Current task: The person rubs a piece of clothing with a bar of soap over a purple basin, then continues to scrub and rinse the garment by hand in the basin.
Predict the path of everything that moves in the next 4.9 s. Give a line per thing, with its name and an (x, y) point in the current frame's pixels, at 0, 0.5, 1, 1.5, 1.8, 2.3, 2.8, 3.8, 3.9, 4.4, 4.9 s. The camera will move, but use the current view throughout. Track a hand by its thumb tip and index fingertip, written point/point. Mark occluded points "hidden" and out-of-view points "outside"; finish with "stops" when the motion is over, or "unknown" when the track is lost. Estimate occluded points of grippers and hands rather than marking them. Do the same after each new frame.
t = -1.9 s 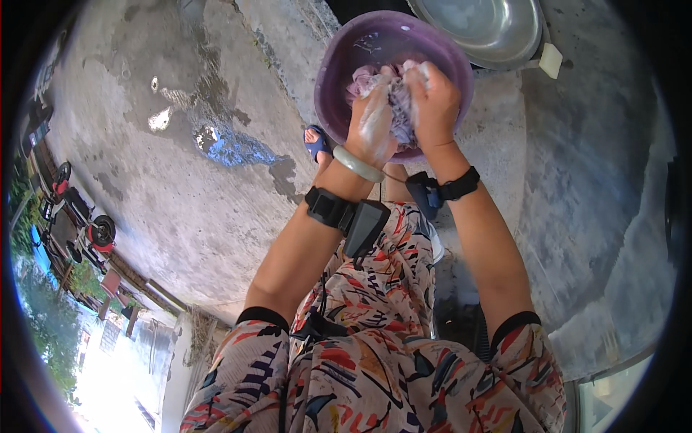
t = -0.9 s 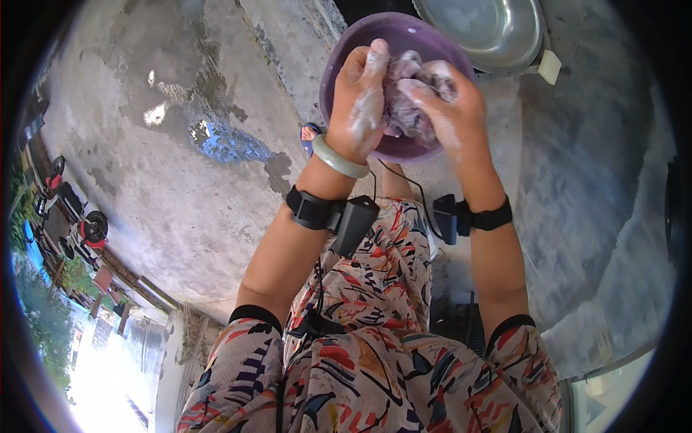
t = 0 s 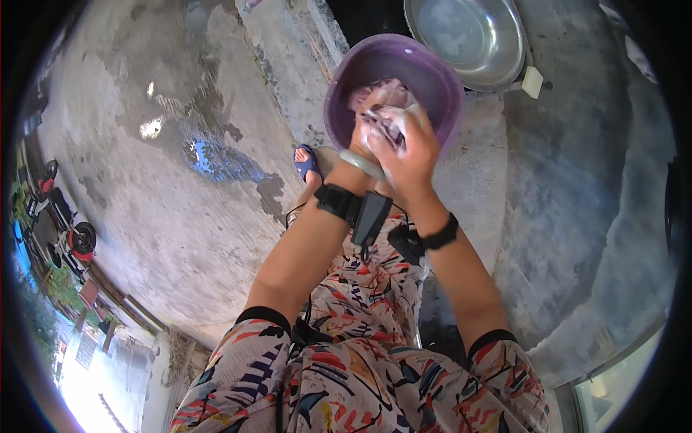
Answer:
mauve pink garment: (382, 113) (390, 112) (391, 117) (384, 105) (382, 104) (416, 116) (441, 112) (414, 105) (411, 103) (398, 109) (396, 115)
left hand: (385, 95)/(396, 83) (385, 92)/(395, 90) (383, 95)/(397, 96) (382, 97)/(390, 94) (368, 87)/(389, 85) (424, 143)/(424, 116) (452, 164)/(446, 113) (388, 98)/(402, 77) (385, 90)/(398, 72) (388, 77)/(403, 81) (391, 86)/(402, 82)
right hand: (371, 126)/(383, 116) (392, 95)/(401, 103) (390, 95)/(398, 96) (367, 110)/(380, 102) (379, 98)/(385, 96) (444, 81)/(442, 71) (473, 120)/(482, 90) (474, 111)/(473, 82) (439, 121)/(446, 80) (408, 114)/(405, 96) (391, 85)/(404, 85)

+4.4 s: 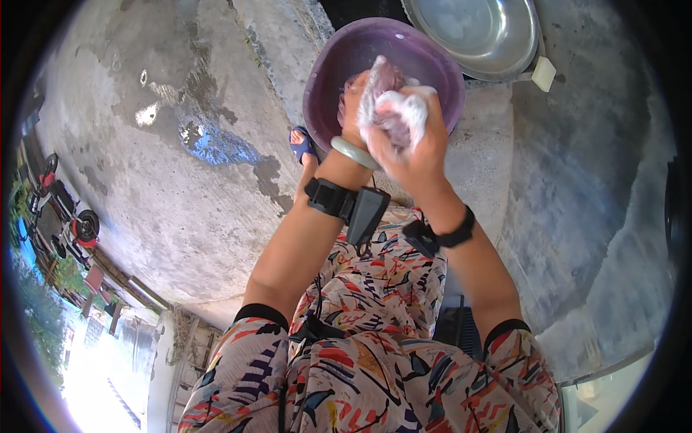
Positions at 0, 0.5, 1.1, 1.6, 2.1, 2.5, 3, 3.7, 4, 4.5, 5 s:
mauve pink garment: (387, 106) (388, 109) (380, 111) (385, 114) (383, 108) (379, 112) (385, 111) (373, 103) (381, 116) (387, 115) (414, 112)
left hand: (378, 68)/(396, 72) (383, 77)/(396, 72) (388, 93)/(388, 78) (385, 84)/(401, 83) (372, 75)/(357, 52) (362, 42)/(374, 47) (376, 68)/(386, 73) (363, 53)/(377, 54) (373, 72)/(386, 74) (367, 50)/(389, 67) (340, 66)/(367, 70)
right hand: (397, 113)/(393, 95) (382, 77)/(396, 77) (376, 81)/(392, 84) (387, 79)/(396, 83) (406, 89)/(410, 66) (396, 89)/(396, 72) (392, 59)/(404, 65) (382, 89)/(386, 76) (377, 60)/(391, 65) (410, 110)/(382, 71) (454, 114)/(447, 84)

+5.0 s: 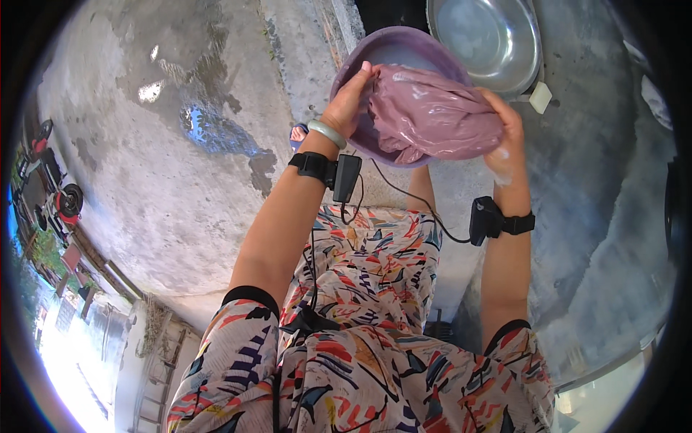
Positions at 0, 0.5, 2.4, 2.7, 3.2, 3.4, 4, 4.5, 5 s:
mauve pink garment: (430, 114) (424, 94) (382, 88) (360, 107) (269, 120) (254, 128) (317, 105) (346, 88) (382, 104)
pale bar of soap: (540, 97) (540, 97) (540, 97) (540, 97) (507, 79) (499, 70) (350, 87) (378, 93) (420, 71)
left hand: (368, 63)/(389, 73) (388, 70)/(395, 66) (373, 118)/(375, 80) (359, 127)/(357, 91) (282, 153)/(267, 121) (277, 155)/(260, 126) (331, 106)/(334, 83) (363, 88)/(386, 80) (368, 88)/(390, 81)
right hand: (468, 119)/(465, 92) (455, 120)/(460, 93) (454, 94)/(452, 85) (497, 113)/(499, 106) (493, 81)/(522, 76) (484, 70)/(511, 68) (346, 106)/(350, 59) (374, 90)/(391, 62) (393, 76)/(413, 53)

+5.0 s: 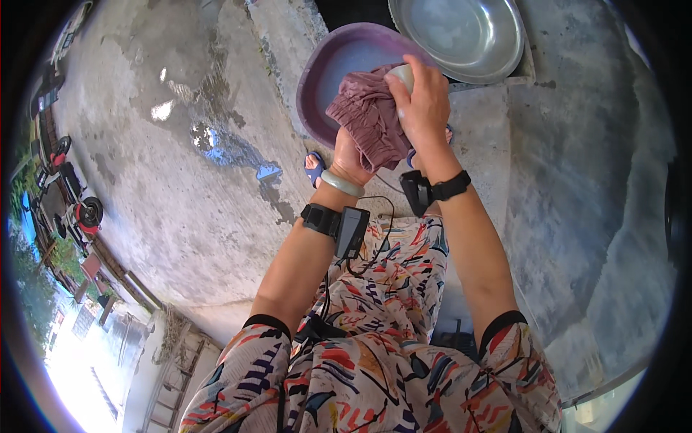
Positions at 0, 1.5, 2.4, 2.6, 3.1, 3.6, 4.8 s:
mauve pink garment: (370, 117) (371, 148) (408, 123) (402, 157) (383, 127) (357, 134) (340, 150)
pale bar of soap: (401, 79) (379, 96) (440, 159) (447, 192) (425, 180) (410, 193) (370, 112)
left hand: (353, 103)/(376, 92) (379, 118)/(391, 105) (386, 148)/(411, 96) (391, 164)/(409, 100) (383, 150)/(366, 131) (322, 122)/(356, 119) (361, 153)/(355, 128)
right hand: (375, 87)/(393, 60) (363, 103)/(377, 74) (465, 140)/(429, 128) (480, 164)/(433, 136) (433, 172)/(410, 154) (417, 195)/(391, 162) (353, 130)/(360, 93)

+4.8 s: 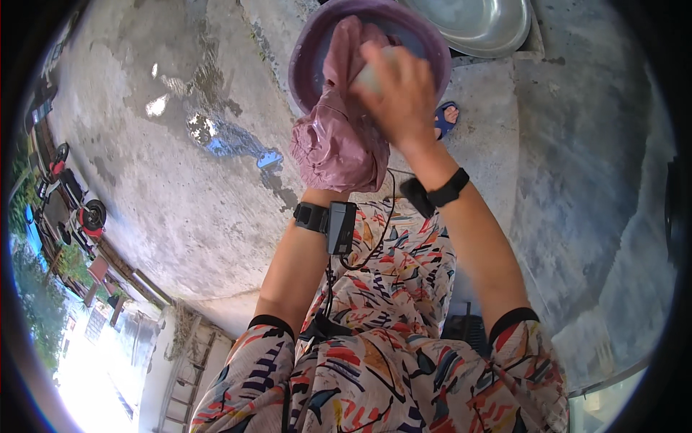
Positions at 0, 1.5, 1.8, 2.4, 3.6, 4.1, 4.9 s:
mauve pink garment: (339, 128) (363, 128) (349, 141) (346, 144) (359, 67) (356, 70) (367, 104)
pale bar of soap: (371, 73) (405, 47) (363, 85) (362, 100) (374, 118) (379, 73) (418, 63)
left hand: (363, 130)/(355, 104) (362, 116)/(371, 92) (388, 133)/(380, 102) (330, 98)/(365, 93) (354, 83)/(372, 76) (358, 81)/(374, 70) (337, 77)/(366, 67)
right hand: (353, 102)/(358, 59) (381, 57)/(398, 34) (339, 113)/(348, 71) (353, 103)/(366, 67) (362, 122)/(395, 65) (351, 82)/(376, 47) (397, 51)/(407, 40)

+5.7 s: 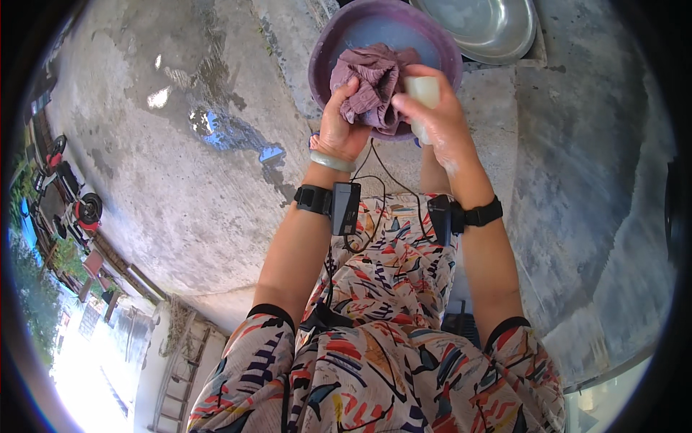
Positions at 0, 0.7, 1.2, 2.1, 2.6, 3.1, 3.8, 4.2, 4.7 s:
mauve pink garment: (373, 87) (373, 113) (359, 102) (344, 78) (357, 94) (383, 64) (362, 79) (370, 91) (353, 52)
pale bar of soap: (423, 100) (382, 66) (373, 71) (359, 82) (375, 64) (342, 107) (401, 130) (405, 55) (347, 95)
left hand: (355, 77)/(372, 66) (358, 73)/(384, 69) (342, 70)/(372, 58) (348, 73)/(374, 61) (345, 73)/(376, 61) (340, 82)/(372, 67) (337, 72)/(363, 56) (340, 65)/(376, 52) (345, 66)/(381, 55)
right hand: (392, 104)/(401, 74) (353, 80)/(382, 48) (357, 74)/(384, 47) (336, 96)/(358, 45) (343, 90)/(359, 49) (336, 114)/(345, 67) (394, 152)/(376, 104) (388, 88)/(391, 37) (329, 111)/(337, 60)

